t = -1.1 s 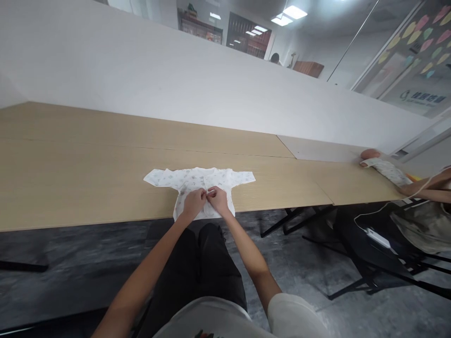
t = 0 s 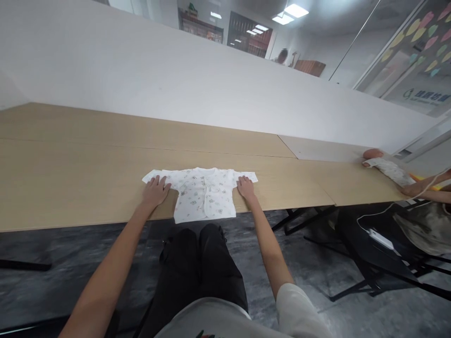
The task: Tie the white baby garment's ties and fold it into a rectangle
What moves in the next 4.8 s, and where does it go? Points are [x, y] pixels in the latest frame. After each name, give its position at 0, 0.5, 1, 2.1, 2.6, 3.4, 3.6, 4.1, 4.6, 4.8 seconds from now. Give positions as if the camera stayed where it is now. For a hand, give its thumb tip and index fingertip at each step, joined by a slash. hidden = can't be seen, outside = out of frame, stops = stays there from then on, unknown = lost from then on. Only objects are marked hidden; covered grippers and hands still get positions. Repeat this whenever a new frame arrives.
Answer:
white patterned baby garment: [204, 192] [204, 193] [202, 179] [201, 189] stops
left hand: [169, 185]/[166, 178] [187, 171]/[185, 170] [183, 155]/[175, 156] [171, 210]/[170, 206] [181, 199]/[182, 190] [158, 190]/[150, 192] [146, 193]/[137, 193] [142, 187]/[136, 179] [202, 190]/[199, 187] [198, 188]/[199, 180]
right hand: [239, 181]/[238, 181] [225, 171]/[224, 171] [225, 157]/[232, 162] [238, 201]/[236, 201] [225, 197]/[225, 191] [253, 188]/[255, 187] [256, 188]/[257, 187] [227, 174]/[227, 171] [219, 190]/[218, 187] [226, 194]/[224, 191]

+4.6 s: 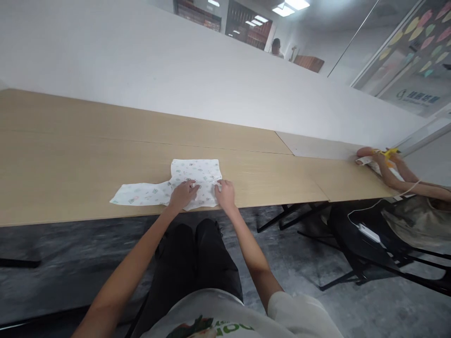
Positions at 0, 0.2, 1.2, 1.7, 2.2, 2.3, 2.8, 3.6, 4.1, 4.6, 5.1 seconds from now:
white patterned baby garment: [195, 183] [196, 184] [195, 185] [193, 186] [197, 185] [197, 184] [196, 185] [196, 185] [197, 195] [196, 182] [196, 181]
left hand: [198, 186]/[195, 183] [194, 184]/[195, 175] [166, 191]/[165, 186] [164, 179]/[157, 171] [182, 201]/[186, 192] [178, 201]/[185, 194] [178, 201]/[183, 197] [181, 202]/[185, 195] [170, 219]/[178, 214] [179, 173]/[174, 170] [172, 178]/[169, 169]
right hand: [216, 186]/[214, 183] [223, 190]/[220, 187] [217, 192]/[219, 183] [198, 179]/[195, 180] [207, 183]/[205, 179] [208, 184]/[206, 178] [206, 187]/[203, 178] [216, 191]/[210, 188] [229, 211]/[221, 210] [218, 171]/[220, 173] [217, 172]/[218, 169]

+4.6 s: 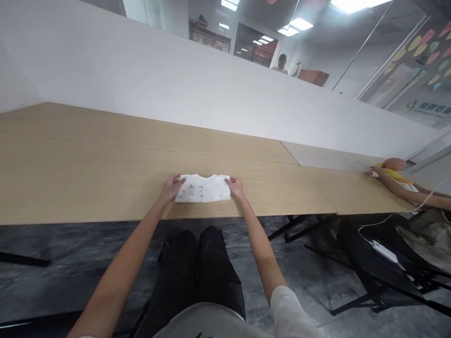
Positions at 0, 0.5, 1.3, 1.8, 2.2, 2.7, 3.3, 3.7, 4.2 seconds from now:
left hand: [187, 179]/[183, 176] [181, 184]/[178, 175] [179, 192]/[173, 180] [194, 203]/[196, 199] [193, 206]/[197, 206] [192, 199]/[194, 192] [177, 193]/[178, 189] [179, 180]/[180, 178] [185, 182]/[186, 180]
right hand: [224, 179]/[226, 181] [223, 179]/[224, 177] [228, 187]/[223, 179] [220, 188]/[217, 185] [216, 198]/[214, 193] [216, 196]/[215, 188] [239, 188]/[235, 186] [228, 180]/[226, 179] [226, 183]/[223, 182]

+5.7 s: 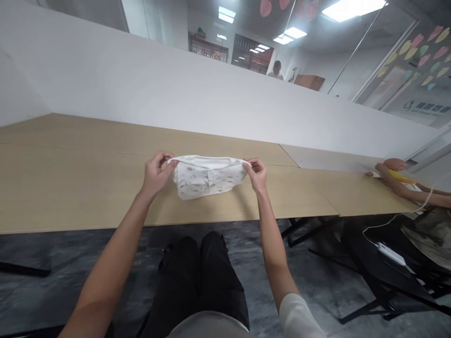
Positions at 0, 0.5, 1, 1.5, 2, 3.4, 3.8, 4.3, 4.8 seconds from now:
white patterned baby garment: [209, 177] [203, 199] [205, 203] [202, 200] [202, 199] [205, 196] stops
left hand: [176, 161]/[174, 159] [186, 169]/[180, 169] [168, 184]/[162, 185] [164, 177]/[157, 179] [160, 178]/[160, 179] [211, 194]/[208, 181] [205, 179]/[208, 180] stops
right hand: [244, 163]/[247, 165] [231, 168]/[235, 171] [229, 177]/[238, 182] [236, 174]/[241, 182] [236, 179]/[235, 180] [209, 180]/[209, 180] stops

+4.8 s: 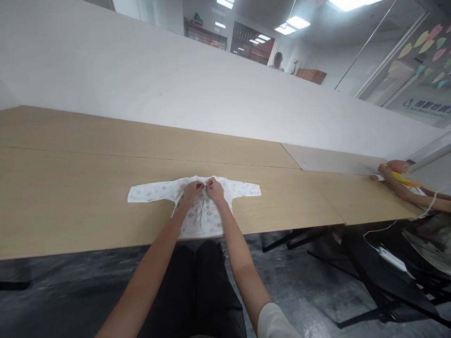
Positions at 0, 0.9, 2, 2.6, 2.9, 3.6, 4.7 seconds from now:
left hand: [203, 185]/[204, 187] [200, 185]/[203, 182] [204, 196]/[204, 194] [204, 196]/[204, 196] [202, 195]/[206, 193] [201, 196]/[203, 193] [203, 209]/[205, 209]
right hand: [209, 186]/[207, 183] [213, 186]/[210, 183] [208, 196]/[205, 196] [209, 196]/[206, 196] [211, 196]/[207, 193] [214, 195]/[212, 190] [208, 210]/[206, 210]

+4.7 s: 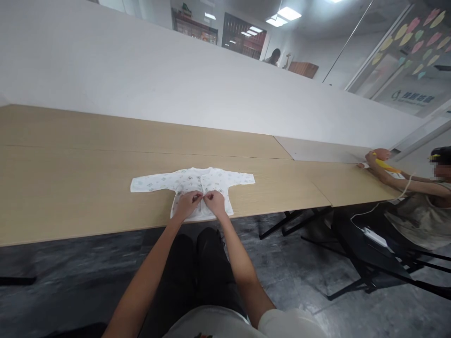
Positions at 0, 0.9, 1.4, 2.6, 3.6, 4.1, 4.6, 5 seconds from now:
left hand: [201, 196]/[202, 197] [201, 196]/[201, 197] [195, 179]/[199, 179] [201, 176]/[203, 176] [199, 178]/[202, 179] [199, 177]/[200, 178] [199, 178]/[201, 175] [196, 180]/[199, 182]
right hand: [205, 198]/[204, 198] [210, 195]/[207, 196] [208, 178]/[206, 176] [206, 177]/[203, 172] [205, 179]/[203, 177] [205, 179]/[205, 178] [206, 176]/[204, 175] [199, 186]/[201, 187]

